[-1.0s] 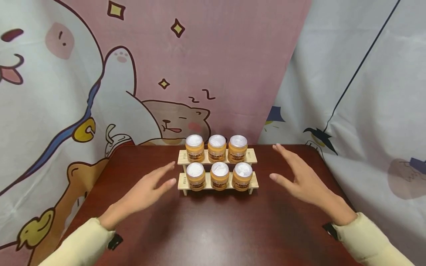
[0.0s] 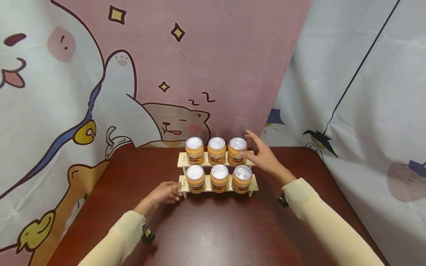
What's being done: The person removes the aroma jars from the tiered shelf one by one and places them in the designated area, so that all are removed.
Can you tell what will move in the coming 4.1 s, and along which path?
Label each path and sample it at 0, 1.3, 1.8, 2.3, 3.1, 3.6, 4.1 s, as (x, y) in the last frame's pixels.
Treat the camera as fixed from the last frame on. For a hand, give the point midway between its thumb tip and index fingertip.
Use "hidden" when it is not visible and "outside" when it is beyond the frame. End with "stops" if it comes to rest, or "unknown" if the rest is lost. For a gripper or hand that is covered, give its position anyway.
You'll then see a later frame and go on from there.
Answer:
orange aroma jar with white lid: (237, 151) (237, 151) (237, 151) (242, 146) (249, 145) (252, 144) (255, 143)
right hand: (248, 142) (238, 149) (238, 148) (244, 142) (252, 141) (254, 140) (258, 139)

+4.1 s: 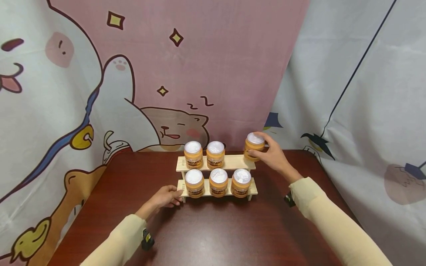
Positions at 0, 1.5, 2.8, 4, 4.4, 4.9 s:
orange aroma jar with white lid: (254, 146) (264, 148) (268, 154) (268, 158) (267, 161) (265, 163)
right hand: (256, 142) (266, 143) (270, 149) (271, 153) (269, 155) (268, 159)

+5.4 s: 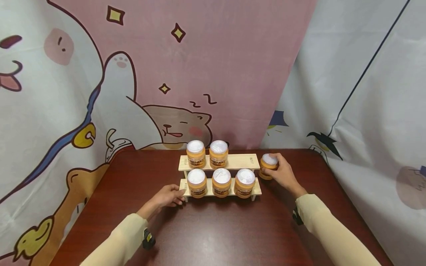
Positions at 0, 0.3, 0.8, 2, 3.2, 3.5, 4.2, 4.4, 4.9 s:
right hand: (271, 162) (271, 164) (272, 166) (271, 168) (233, 139) (221, 147) (219, 153) stops

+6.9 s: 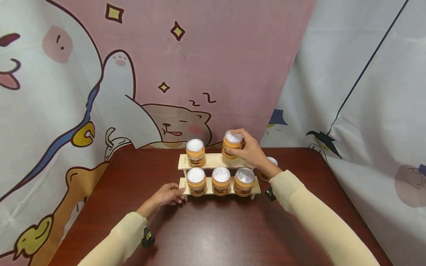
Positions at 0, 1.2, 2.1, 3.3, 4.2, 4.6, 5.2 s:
orange aroma jar with white lid: (232, 145) (255, 138) (277, 143) (283, 149) (284, 151) (286, 153) (290, 154)
right hand: (233, 141) (257, 133) (279, 138) (286, 144) (287, 147) (289, 148) (294, 149)

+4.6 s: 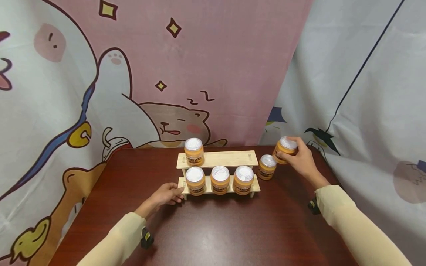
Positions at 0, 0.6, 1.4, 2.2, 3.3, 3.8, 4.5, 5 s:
orange aroma jar with white lid: (285, 151) (289, 152) (289, 157) (287, 162) (286, 166) stops
right hand: (288, 146) (293, 147) (293, 152) (290, 158) (290, 162) stops

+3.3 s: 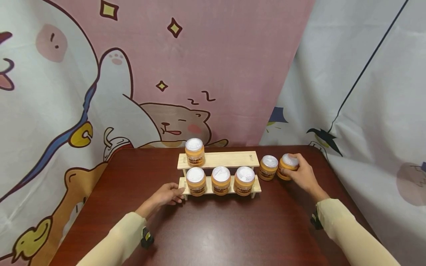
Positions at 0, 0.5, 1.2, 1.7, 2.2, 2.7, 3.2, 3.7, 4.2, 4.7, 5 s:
right hand: (291, 163) (291, 164) (290, 166) (290, 166) (291, 168) (291, 168) (291, 168) (291, 168) (283, 138) (229, 130) (210, 137)

